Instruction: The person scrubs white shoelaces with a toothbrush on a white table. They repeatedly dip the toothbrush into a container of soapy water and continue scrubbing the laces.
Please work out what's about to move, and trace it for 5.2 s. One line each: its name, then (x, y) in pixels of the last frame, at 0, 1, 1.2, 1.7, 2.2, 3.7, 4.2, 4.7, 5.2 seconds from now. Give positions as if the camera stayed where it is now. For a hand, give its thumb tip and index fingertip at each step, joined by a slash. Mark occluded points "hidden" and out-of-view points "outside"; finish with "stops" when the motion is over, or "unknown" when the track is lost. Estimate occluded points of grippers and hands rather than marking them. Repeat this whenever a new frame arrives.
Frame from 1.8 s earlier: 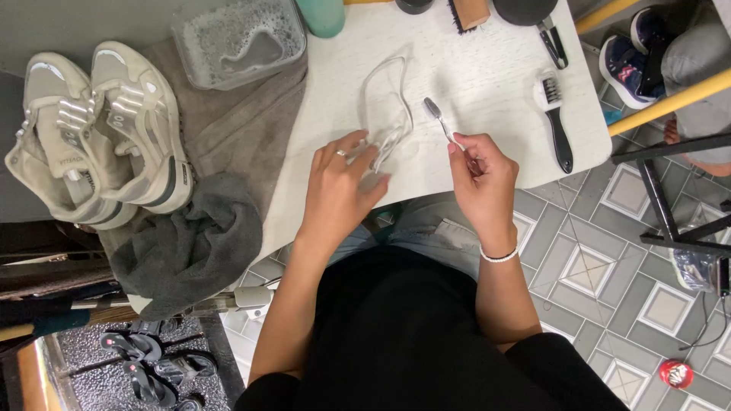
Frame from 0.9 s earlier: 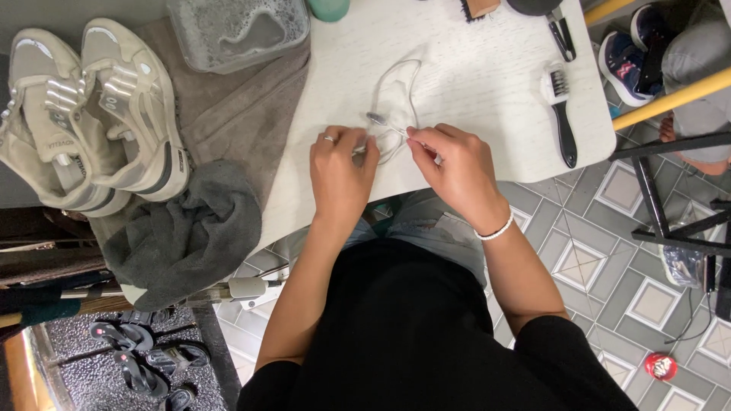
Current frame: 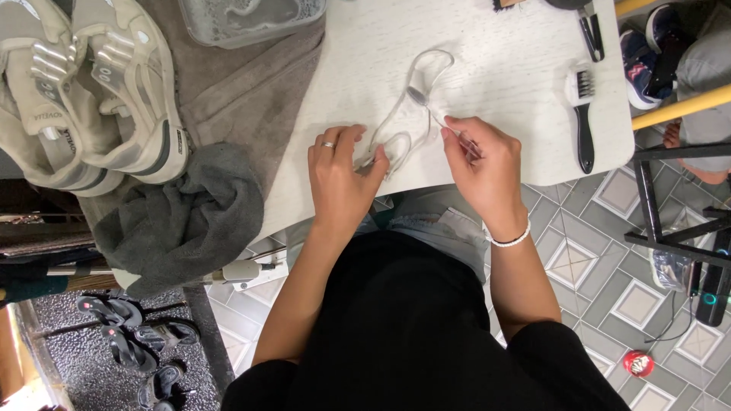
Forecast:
white toothbrush with gray bristles: (443, 123) (428, 129) (429, 129) (442, 122) (423, 78) (430, 139) (438, 129) (427, 136) (433, 131)
left hand: (378, 148)/(364, 132) (385, 137)/(383, 139) (383, 137)/(381, 141) (380, 134)/(378, 136) (381, 135)/(381, 132) (382, 130)/(406, 105) (379, 129)/(403, 107) (380, 134)/(405, 101) (377, 137)/(406, 102)
right hand: (449, 131)/(444, 128) (431, 141)/(427, 146) (432, 138)/(429, 144) (450, 130)/(445, 133) (432, 93)/(428, 83) (441, 151)/(436, 148) (445, 142)/(441, 144) (436, 155)/(429, 158) (441, 145)/(433, 143)

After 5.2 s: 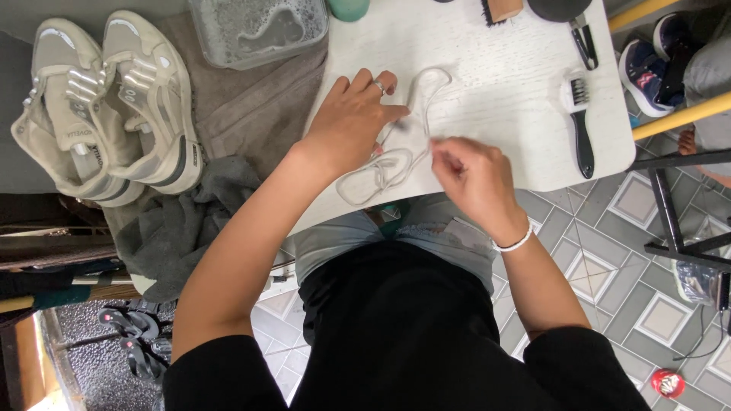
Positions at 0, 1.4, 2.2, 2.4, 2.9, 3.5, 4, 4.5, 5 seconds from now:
white toothbrush with gray bristles: (428, 140) (420, 154) (431, 134) (429, 136) (428, 140) (439, 137) (454, 131) (454, 128) (436, 131)
left hand: (377, 148)/(404, 115) (370, 155)/(398, 116) (375, 155)/(406, 112) (375, 154)/(405, 111) (375, 154)/(405, 108) (369, 150)/(405, 102) (383, 148)/(410, 95) (387, 153)/(397, 91) (387, 167)/(402, 107)
right hand: (437, 154)/(429, 152) (426, 165)/(426, 171) (439, 151)/(434, 156) (436, 149)/(431, 156) (439, 155)/(430, 159) (448, 147)/(441, 147) (458, 144)/(451, 141) (463, 136)/(456, 131) (445, 138)/(441, 138)

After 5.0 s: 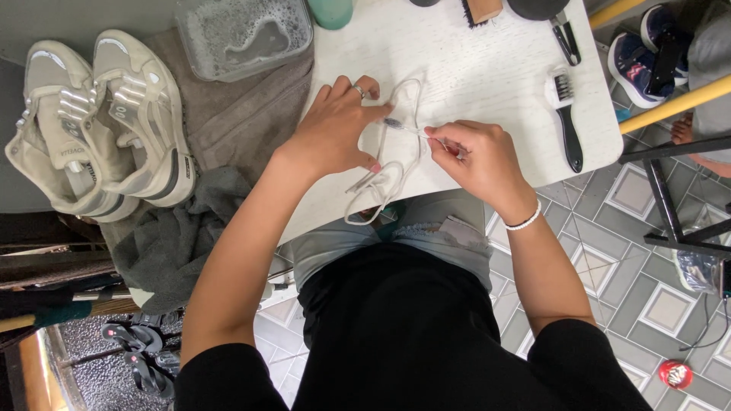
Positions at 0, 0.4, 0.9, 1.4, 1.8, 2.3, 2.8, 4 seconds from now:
white toothbrush with gray bristles: (424, 134) (417, 147) (414, 153) (300, 40) (293, 42) (439, 118) (420, 135) (418, 155)
right hand: (433, 139)/(429, 140) (421, 157)/(422, 163) (419, 165)/(419, 170) (312, 43)/(313, 51) (307, 45)/(299, 49) (451, 127)/(440, 117) (425, 150)/(421, 153) (421, 168)/(416, 166)

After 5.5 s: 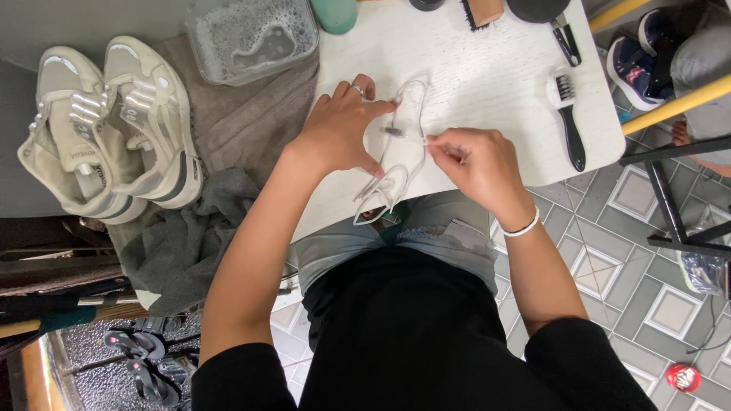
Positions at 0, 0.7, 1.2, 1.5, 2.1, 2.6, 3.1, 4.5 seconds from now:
white toothbrush with gray bristles: (425, 139) (424, 146) (418, 163) (432, 132) (424, 131) (427, 134) (424, 154) (427, 149)
right hand: (432, 147)/(431, 153) (427, 153)/(424, 158) (419, 173)/(421, 177) (434, 140)/(437, 144) (427, 141)/(424, 135) (429, 143)/(425, 151) (427, 165)/(425, 161) (433, 154)/(428, 162)

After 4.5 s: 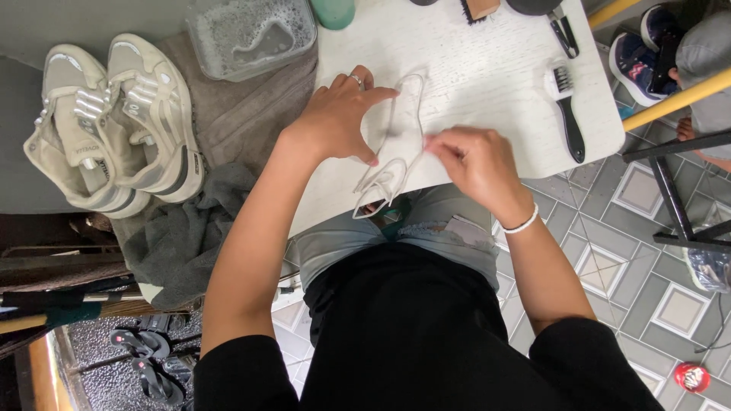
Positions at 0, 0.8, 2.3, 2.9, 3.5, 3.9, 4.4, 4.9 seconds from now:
white toothbrush with gray bristles: (424, 140) (441, 134) (445, 115) (452, 105) (461, 105) (444, 132) (443, 130) (430, 131)
left hand: (369, 166)/(395, 94) (377, 145)/(377, 118) (372, 147)/(370, 123) (369, 127)/(379, 108) (379, 121)/(387, 107) (383, 146)/(387, 143) (383, 145)/(397, 93) (376, 157)/(389, 112)
right hand: (430, 145)/(425, 153) (447, 140)/(443, 147) (452, 120)/(449, 119) (455, 112)/(454, 113) (466, 110)/(462, 111) (451, 135)/(446, 136) (447, 138)/(446, 136) (435, 140)/(432, 139)

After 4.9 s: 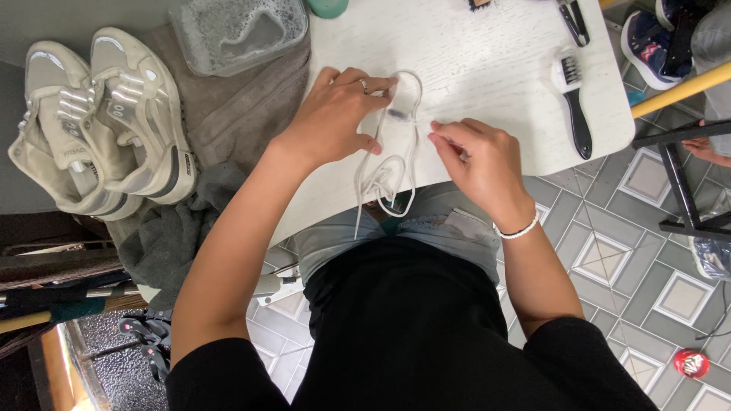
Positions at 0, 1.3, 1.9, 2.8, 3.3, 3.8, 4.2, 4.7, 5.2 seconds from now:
white toothbrush with gray bristles: (431, 127) (410, 136) (411, 122) (411, 139) (419, 128) (414, 136) (410, 140) (408, 142) (402, 154)
left hand: (374, 153)/(387, 106) (378, 158)/(385, 101) (379, 161)/(385, 94) (378, 158)/(386, 90) (371, 157)/(388, 84) (366, 166)/(386, 88) (362, 169)/(388, 87) stops
right hand: (435, 136)/(433, 135) (422, 144)/(420, 153) (425, 130)/(422, 140) (420, 144)/(424, 155) (423, 133)/(426, 139) (419, 142)/(423, 147) (416, 147)/(417, 152) (411, 152)/(414, 161) (406, 162)/(411, 166)

